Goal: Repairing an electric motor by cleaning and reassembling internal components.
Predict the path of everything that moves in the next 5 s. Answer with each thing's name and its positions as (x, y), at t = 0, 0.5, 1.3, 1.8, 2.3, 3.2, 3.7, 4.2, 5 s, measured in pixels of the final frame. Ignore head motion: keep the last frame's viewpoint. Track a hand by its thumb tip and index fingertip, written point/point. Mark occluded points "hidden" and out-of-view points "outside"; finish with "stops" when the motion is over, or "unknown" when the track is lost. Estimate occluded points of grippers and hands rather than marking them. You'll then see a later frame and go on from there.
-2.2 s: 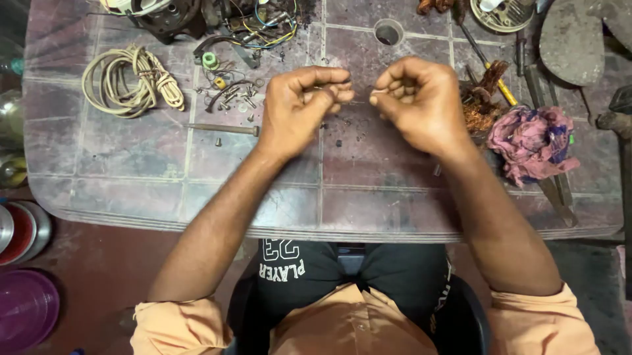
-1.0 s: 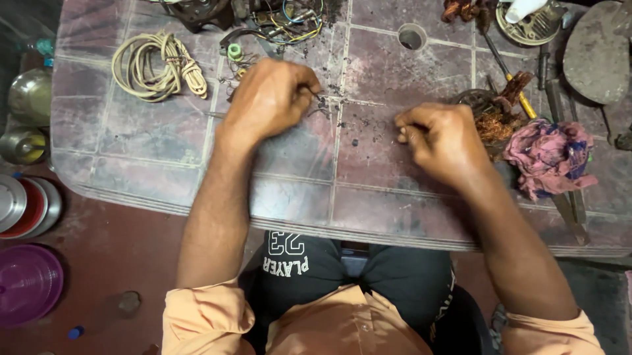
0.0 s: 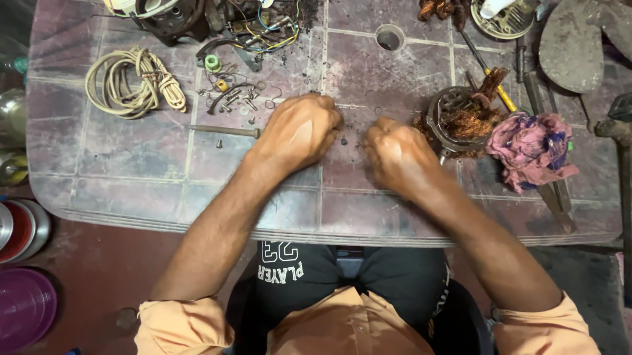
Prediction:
thin copper wire scraps: hidden (381, 121) (398, 101) hidden hidden (334, 161) hidden hidden (273, 180)
left hand: (333, 132)/(332, 127) (350, 112)/(347, 106) (335, 97)/(337, 89) (343, 125)/(350, 120) (343, 99)/(345, 75) (294, 109)/(337, 100) (295, 138)/(325, 136) (300, 133)/(329, 123) (232, 138)/(257, 138)
right hand: (374, 151)/(370, 145) (378, 125)/(376, 127) (392, 102)/(384, 100) (397, 118)/(381, 118) (385, 115)/(372, 112) (340, 148)/(331, 143) (324, 183)/(329, 183) (334, 185)/(321, 148) (372, 103)/(384, 85)

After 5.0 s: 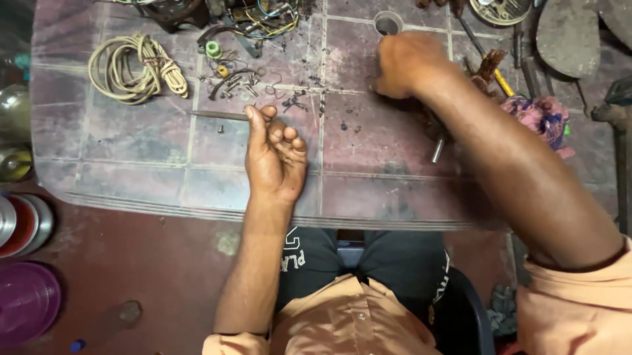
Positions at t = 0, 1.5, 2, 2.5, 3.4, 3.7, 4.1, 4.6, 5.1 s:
right hand: (379, 84)/(391, 66) (371, 135)/(363, 126) (387, 110)/(378, 107) (346, 103)/(329, 99) (370, 108)/(349, 99) (369, 113)/(350, 112) (379, 100)/(355, 91) (384, 121)/(357, 113) (345, 147)/(333, 132)

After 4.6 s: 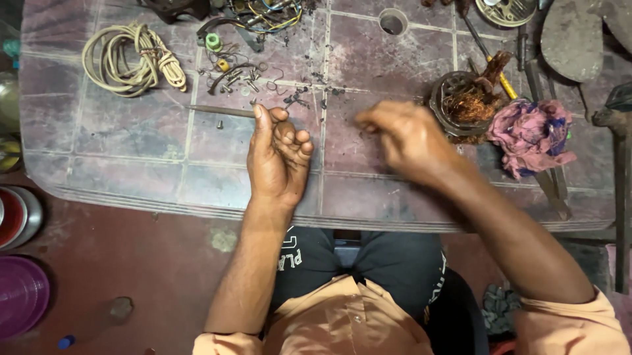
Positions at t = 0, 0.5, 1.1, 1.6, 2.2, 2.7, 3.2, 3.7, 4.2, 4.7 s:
thin copper wire scraps: (289, 157) (282, 157) (283, 160) (284, 158) (284, 158) (283, 158) (322, 175) (324, 123) (317, 127) (312, 175)
left hand: (253, 112)/(280, 116) (238, 114)/(264, 117) (238, 117)/(266, 121) (243, 117)/(273, 118) (241, 119)/(274, 121) (233, 123)/(269, 124) (282, 121)/(313, 132) (285, 68)/(312, 82) (279, 71)/(309, 83) (274, 127)/(301, 135)
right hand: (390, 128)/(362, 119) (349, 155)/(337, 139) (351, 133)/(347, 123) (351, 119)/(353, 112) (302, 88)/(288, 83) (325, 154)/(318, 147) (406, 185)/(397, 167) (438, 167)/(432, 158) (402, 172)/(400, 164) (419, 128)/(399, 110)

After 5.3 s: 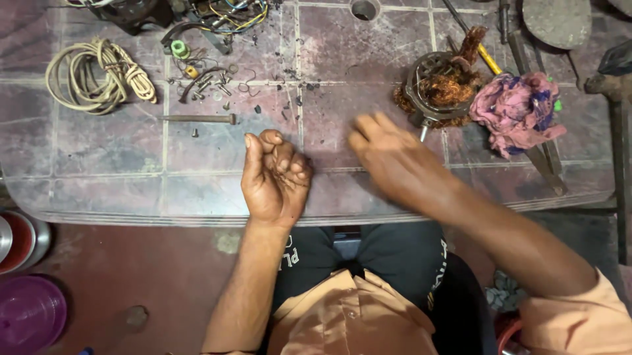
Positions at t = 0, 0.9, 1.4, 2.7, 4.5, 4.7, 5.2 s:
pink and purple rag: (516, 111) (516, 111) (516, 111) (609, 57) hidden (525, 70) (515, 74)
thin copper wire scraps: (284, 181) (283, 180) (281, 181) (284, 189) (282, 187) (302, 158) (307, 148)
left hand: (245, 139)/(274, 142) (241, 140)/(272, 142) (243, 139)/(273, 143) (234, 149)/(269, 150) (237, 145)/(269, 150) (254, 108)/(279, 119) (267, 103)/(293, 110)
right hand: (363, 163)/(360, 146) (307, 94)/(282, 83) (319, 78)/(302, 77) (629, 66)/outside unknown

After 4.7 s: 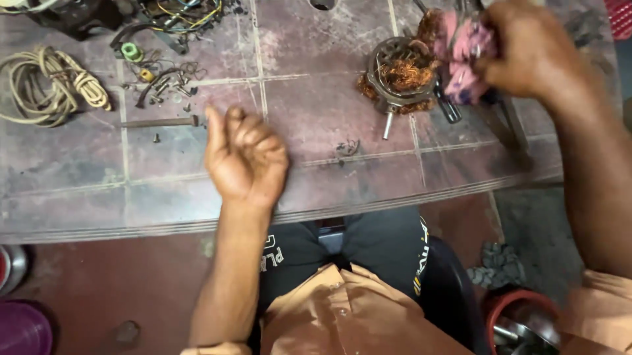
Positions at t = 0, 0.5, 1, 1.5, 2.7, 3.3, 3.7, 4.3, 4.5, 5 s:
thin copper wire scraps: (257, 158) (263, 148) (268, 146) (271, 146) (262, 146) (265, 148) (257, 150) (247, 153) (246, 154) (253, 150)
left hand: (202, 111)/(228, 120) (216, 106)/(243, 111) (220, 101)/(249, 107) (225, 104)/(253, 109) (222, 105)/(250, 111) (219, 107)/(248, 112) (209, 110)/(239, 115) (194, 117)/(226, 120) (193, 117)/(225, 120) (199, 110)/(232, 112)
right hand: (483, 61)/(489, 19) (383, 182)/(361, 161) (367, 173)/(352, 152) (345, 177)/(342, 162) (324, 110)/(327, 108) (367, 146)/(346, 132) (322, 199)/(353, 130) (315, 154)/(290, 108) (309, 174)/(285, 152) (318, 143)/(313, 141)

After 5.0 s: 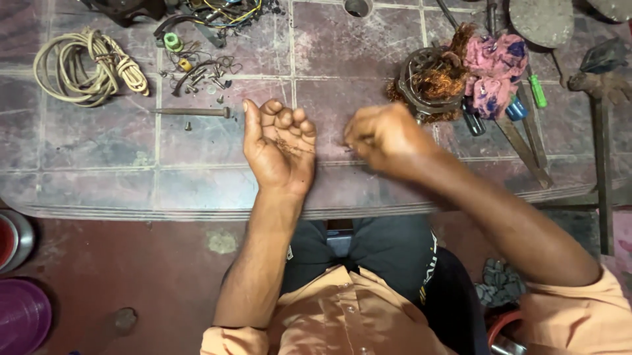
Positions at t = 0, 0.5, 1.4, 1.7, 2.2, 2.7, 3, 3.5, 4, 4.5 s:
thin copper wire scraps: (290, 148) (318, 153) hidden hidden hidden hidden hidden hidden hidden hidden
left hand: (243, 106)/(274, 110) (283, 106)/(318, 97) (225, 113)/(243, 113) (228, 114)/(254, 127) (224, 116)/(252, 130) (224, 117)/(253, 130) (223, 117)/(252, 130) (228, 115)/(256, 129) (275, 90)/(300, 109) (293, 93)/(315, 111)
right hand: (354, 147)/(349, 145) (317, 149)/(308, 142) (372, 159)/(361, 142) (363, 150)/(354, 141) (337, 187)/(330, 179) (404, 167)/(387, 160) (374, 194)/(362, 172) (374, 192)/(359, 174) (378, 221)/(370, 184) (389, 228)/(383, 214)

